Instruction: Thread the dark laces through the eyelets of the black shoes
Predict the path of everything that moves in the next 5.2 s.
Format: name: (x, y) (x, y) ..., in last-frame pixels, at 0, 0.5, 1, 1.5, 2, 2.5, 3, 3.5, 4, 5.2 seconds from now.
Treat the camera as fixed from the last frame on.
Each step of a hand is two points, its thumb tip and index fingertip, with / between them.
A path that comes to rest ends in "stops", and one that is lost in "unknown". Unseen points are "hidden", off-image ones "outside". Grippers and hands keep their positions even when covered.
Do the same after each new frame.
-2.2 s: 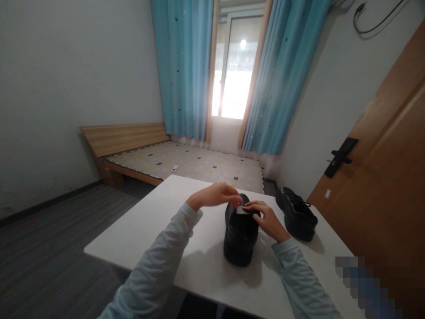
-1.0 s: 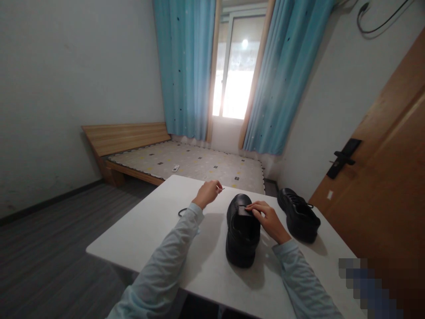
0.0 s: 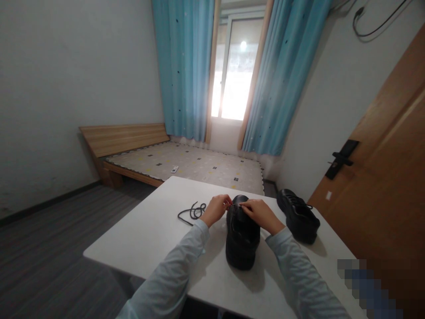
dark shoelace: (195, 212) (196, 212) (196, 213) (198, 213) (199, 213) (199, 213) (203, 212) stops
left hand: (229, 204)/(232, 206) (229, 205)/(231, 206) (233, 206)/(234, 205) (234, 205)/(235, 205) (235, 203)/(236, 203) (241, 202)/(242, 202) (240, 201)/(242, 206) (245, 203)/(245, 204) (249, 204)/(247, 206) (254, 208)/(255, 208)
right hand: (242, 206)/(238, 208) (239, 207)/(238, 209) (239, 208)/(238, 207) (240, 206)/(238, 206) (241, 204)/(241, 209) (243, 204)/(240, 205) (248, 203)/(245, 207) (251, 198)/(251, 202) (252, 205)/(254, 203) (261, 211)/(258, 207)

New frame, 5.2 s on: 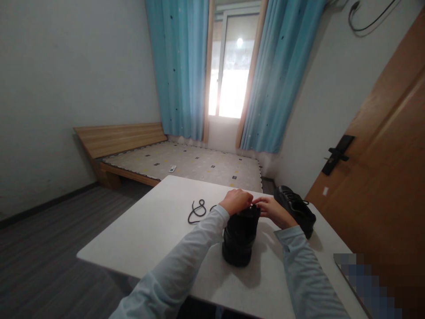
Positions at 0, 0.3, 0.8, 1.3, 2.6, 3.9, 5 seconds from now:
dark shoelace: (200, 210) (200, 210) (202, 210) (204, 209) (213, 216) (225, 200) (225, 202)
left hand: (249, 204)/(250, 205) (249, 205)/(250, 204) (252, 205)/(251, 205) (252, 205)/(252, 202) (226, 214)/(226, 209) (210, 196)/(214, 194) (194, 206)/(192, 198)
right hand: (256, 207)/(253, 203) (257, 207)/(253, 204) (256, 207)/(254, 205) (252, 208)/(255, 208) (258, 206)/(264, 208) (311, 182)/(313, 188) (347, 188)/(352, 187)

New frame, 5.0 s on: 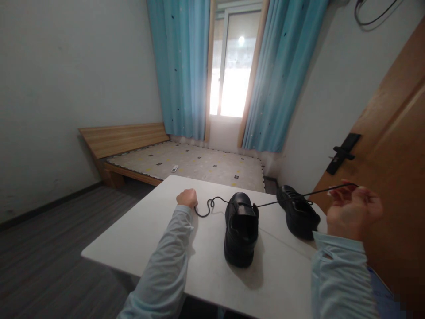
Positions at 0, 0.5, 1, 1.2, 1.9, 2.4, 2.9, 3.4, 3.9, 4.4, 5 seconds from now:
dark shoelace: (227, 202) (259, 205) (243, 202) (242, 202) (240, 202) (233, 194) (243, 170) (251, 158) (257, 155) (258, 155) (250, 157)
left hand: (196, 206)/(194, 198) (231, 190)/(230, 188) (245, 198)/(244, 199) (244, 198)/(243, 200) (245, 196)/(243, 198) (230, 176)/(229, 177) (234, 143)/(232, 143) (252, 117)/(252, 116) (263, 108)/(264, 111) (269, 109)/(268, 112) (254, 115)/(253, 119)
right hand: (355, 187)/(361, 187) (267, 184)/(268, 186) (246, 194)/(245, 195) (246, 195)/(244, 195) (253, 192)/(249, 193) (259, 206)/(256, 201) (266, 195)/(263, 194) (259, 196)/(255, 195) (257, 196)/(258, 196) (261, 191)/(258, 189) (261, 192)/(259, 192)

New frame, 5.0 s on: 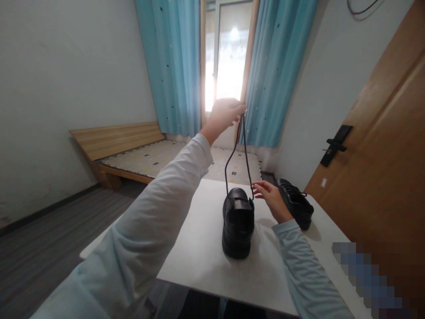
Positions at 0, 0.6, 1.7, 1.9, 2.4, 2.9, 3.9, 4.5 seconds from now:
dark shoelace: (242, 151) (219, 183) (225, 199) (225, 199) (227, 200) (221, 198) (251, 189) (254, 188)
left hand: (243, 108)/(244, 113) (227, 157)/(226, 157) (224, 198)/(227, 198) (225, 199)/(228, 199) (227, 200)/(230, 196) (216, 194)/(223, 193) (227, 199)/(232, 196) (235, 197)/(239, 196)
right hand: (255, 185)/(253, 185) (245, 190)/(247, 197) (236, 201)/(231, 199) (236, 202)/(231, 199) (234, 200)/(231, 200) (238, 197)/(238, 200) (278, 175)/(278, 177) (291, 173)/(290, 175)

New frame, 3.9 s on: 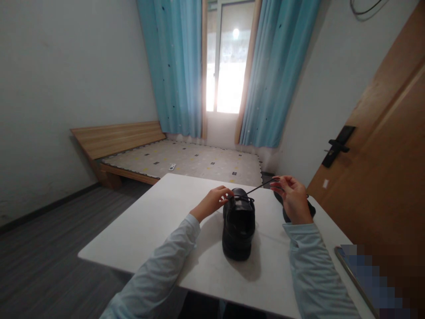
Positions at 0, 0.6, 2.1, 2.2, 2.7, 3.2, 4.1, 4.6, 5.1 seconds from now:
dark shoelace: (252, 191) (256, 190) (254, 194) (254, 194) (250, 196) (248, 196) (248, 198) (246, 198) (238, 195)
left hand: (228, 201)/(233, 197) (236, 199)/(240, 197) (247, 206)/(251, 204) (246, 207)/(250, 204) (243, 209)/(247, 204) (243, 208)/(247, 204) (244, 206)/(245, 204) (239, 193)/(238, 194) (229, 182)/(228, 185)
right hand: (280, 177)/(280, 179) (293, 175)/(292, 177) (277, 179)/(276, 180) (274, 182)/(273, 181) (257, 200)/(256, 201) (250, 204)/(249, 205) (250, 200)/(250, 199) (251, 195)/(254, 199) (251, 206)/(255, 209)

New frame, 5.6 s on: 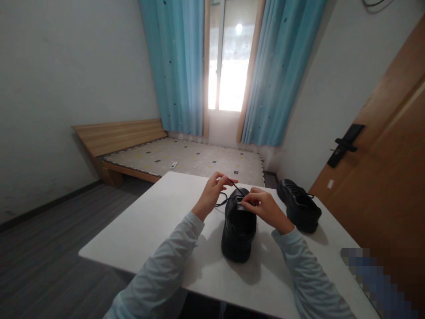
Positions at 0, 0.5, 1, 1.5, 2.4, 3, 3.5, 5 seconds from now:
dark shoelace: (234, 190) (224, 202) (232, 202) (232, 202) (222, 199) (222, 199) (220, 195) (262, 188)
left hand: (228, 176)/(227, 181) (233, 196)/(232, 197) (235, 202)/(236, 202) (235, 205)/(235, 202) (218, 196)/(218, 196) (216, 205)/(214, 204) (218, 188)/(220, 185) (256, 194)/(267, 191)
right hand: (243, 202)/(243, 206) (241, 208)/(239, 207) (239, 205)/(239, 205) (238, 205)/(238, 205) (246, 208)/(248, 211) (249, 214)/(253, 217) (247, 211)/(252, 213) (261, 189)/(261, 192)

